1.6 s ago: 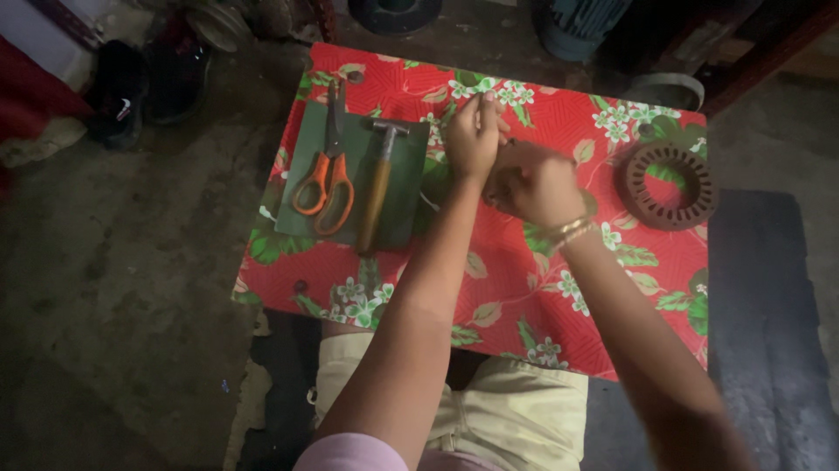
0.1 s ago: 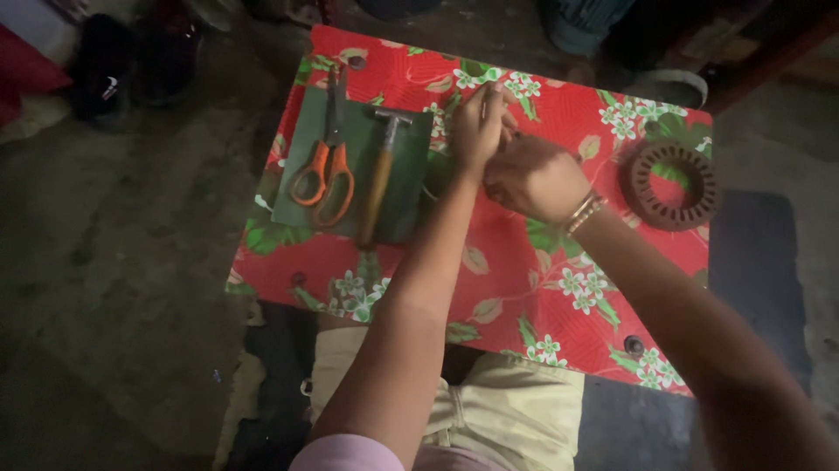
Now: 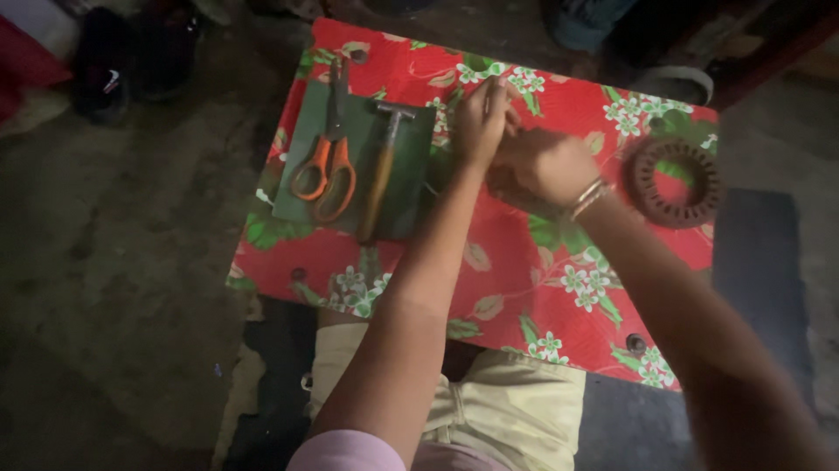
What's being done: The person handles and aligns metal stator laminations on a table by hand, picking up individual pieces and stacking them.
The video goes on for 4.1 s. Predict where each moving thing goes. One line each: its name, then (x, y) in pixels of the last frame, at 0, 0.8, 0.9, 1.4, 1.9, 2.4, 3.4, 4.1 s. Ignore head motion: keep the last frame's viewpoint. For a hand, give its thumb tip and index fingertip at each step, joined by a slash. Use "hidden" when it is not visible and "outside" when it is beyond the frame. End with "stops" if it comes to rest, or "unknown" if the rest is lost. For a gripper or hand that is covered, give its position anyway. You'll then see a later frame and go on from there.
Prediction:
left hand: (499, 82)/(514, 97) (497, 76)/(515, 98) (497, 75)/(515, 94) (492, 74)/(514, 95) (484, 76)/(504, 89) (494, 76)/(507, 92) (551, 106)/(533, 88) (550, 112)/(538, 103)
right hand: (508, 187)/(500, 177) (524, 174)/(513, 166) (530, 156)/(521, 145) (515, 150)/(509, 140) (504, 186)/(502, 176) (572, 179)/(570, 152) (474, 147)/(468, 132) (552, 207)/(548, 188)

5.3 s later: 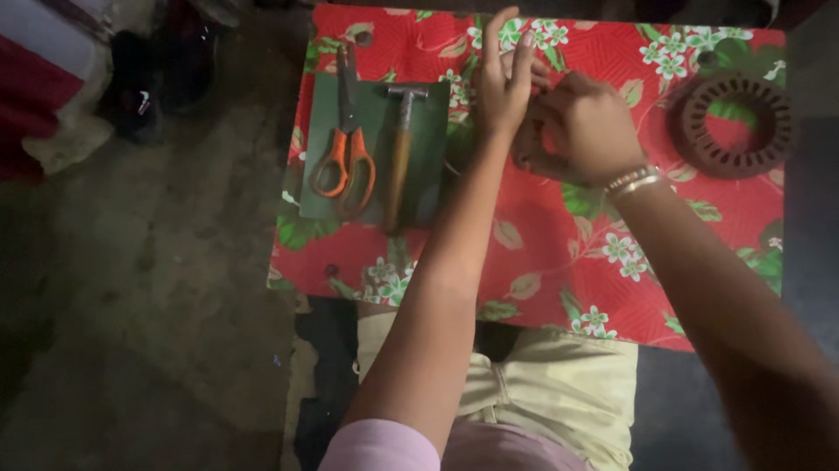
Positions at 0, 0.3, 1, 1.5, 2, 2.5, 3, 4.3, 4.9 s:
small brown sandpaper piece: (535, 147) (530, 145) hidden hidden hidden (525, 169) (528, 183) (557, 207) (568, 196)
left hand: (527, 39)/(517, 11) (523, 36)/(520, 15) (519, 37)/(521, 29) (513, 30)/(521, 22) (541, 40)/(534, 32) (562, 55)/(547, 58) (565, 57)/(543, 64) (569, 82)/(555, 85) (541, 110)/(534, 90)
right hand: (549, 139)/(546, 122) (532, 142)/(532, 133) (545, 124)/(542, 110) (555, 126)/(544, 112) (538, 158)/(531, 144) (539, 164)/(537, 151) (548, 195)/(536, 170) (553, 198)/(542, 179) (578, 177)/(576, 164)

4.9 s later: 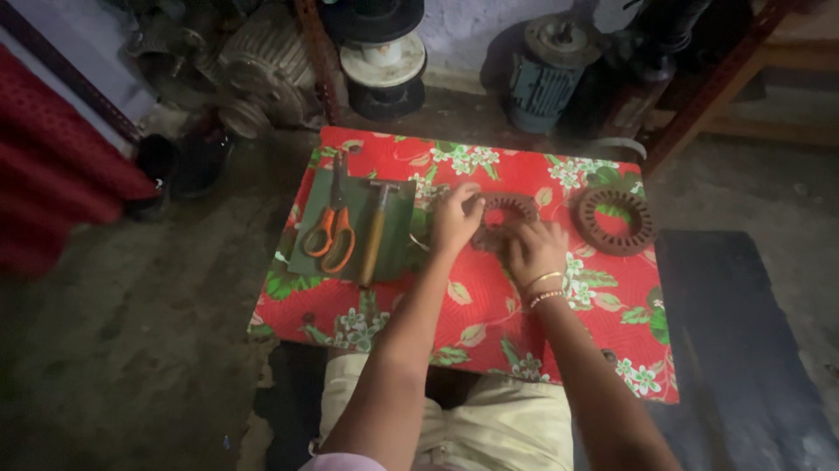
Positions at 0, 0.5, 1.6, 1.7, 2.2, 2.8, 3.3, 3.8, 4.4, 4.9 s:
small brown sandpaper piece: (497, 235) (502, 238) (508, 235) (511, 234) (507, 235) (506, 235) (505, 237) (504, 241) (544, 241) (540, 242)
right hand: (511, 240)/(508, 231) (515, 239)/(517, 227) (519, 240)/(518, 230) (518, 241)/(517, 230) (517, 244)/(512, 236) (522, 239)/(515, 234) (514, 244)/(513, 228) (516, 253)/(512, 244) (541, 250)/(545, 237) (544, 248)/(537, 236)

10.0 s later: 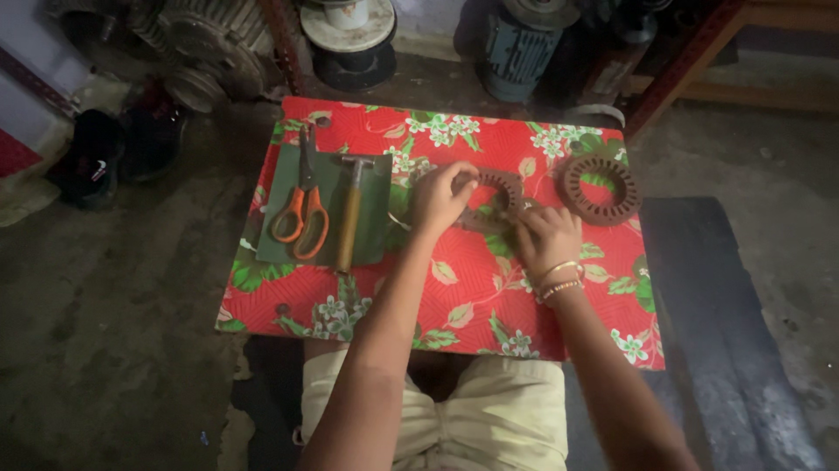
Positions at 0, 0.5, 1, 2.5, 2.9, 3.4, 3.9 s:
small brown sandpaper piece: (515, 224) (505, 226) (515, 219) (511, 219) (503, 223) (530, 209) (534, 201)
left hand: (472, 183)/(472, 172) (472, 181)/(470, 171) (487, 179)/(466, 158) (478, 178)/(457, 166) (477, 179)/(457, 167) (514, 223)/(495, 202) (517, 219)/(492, 217)
right hand: (516, 227)/(515, 218) (511, 233)/(510, 221) (519, 223)/(518, 212) (510, 216)/(508, 208) (505, 222)/(502, 211) (534, 214)/(539, 204) (534, 210)/(534, 211)

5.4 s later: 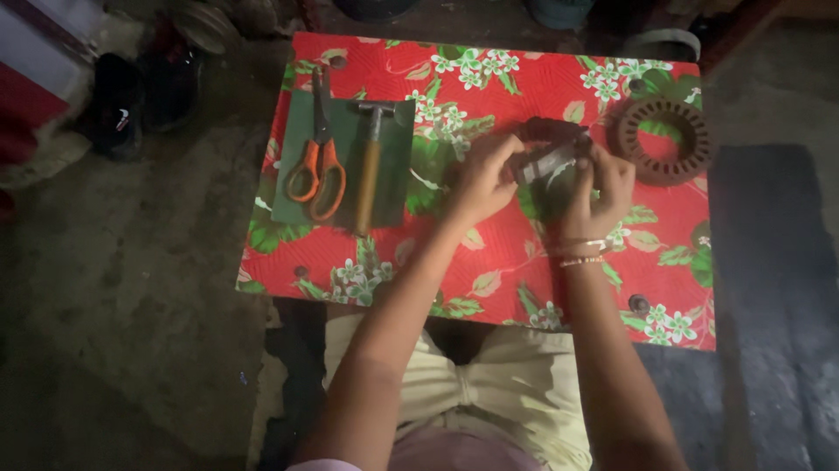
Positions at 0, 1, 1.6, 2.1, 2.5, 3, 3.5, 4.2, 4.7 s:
small brown sandpaper piece: (582, 152) (580, 161) (562, 169) (561, 173) (556, 177) (552, 179) (589, 173) (564, 180) (574, 168)
right hand: (583, 162)/(590, 144) (576, 169)/(582, 158) (561, 188)/(559, 171) (565, 179)/(572, 166) (559, 181)/(565, 170) (557, 174)/(561, 169) (602, 163)/(611, 153) (575, 178)/(581, 170) (574, 172)/(577, 164)

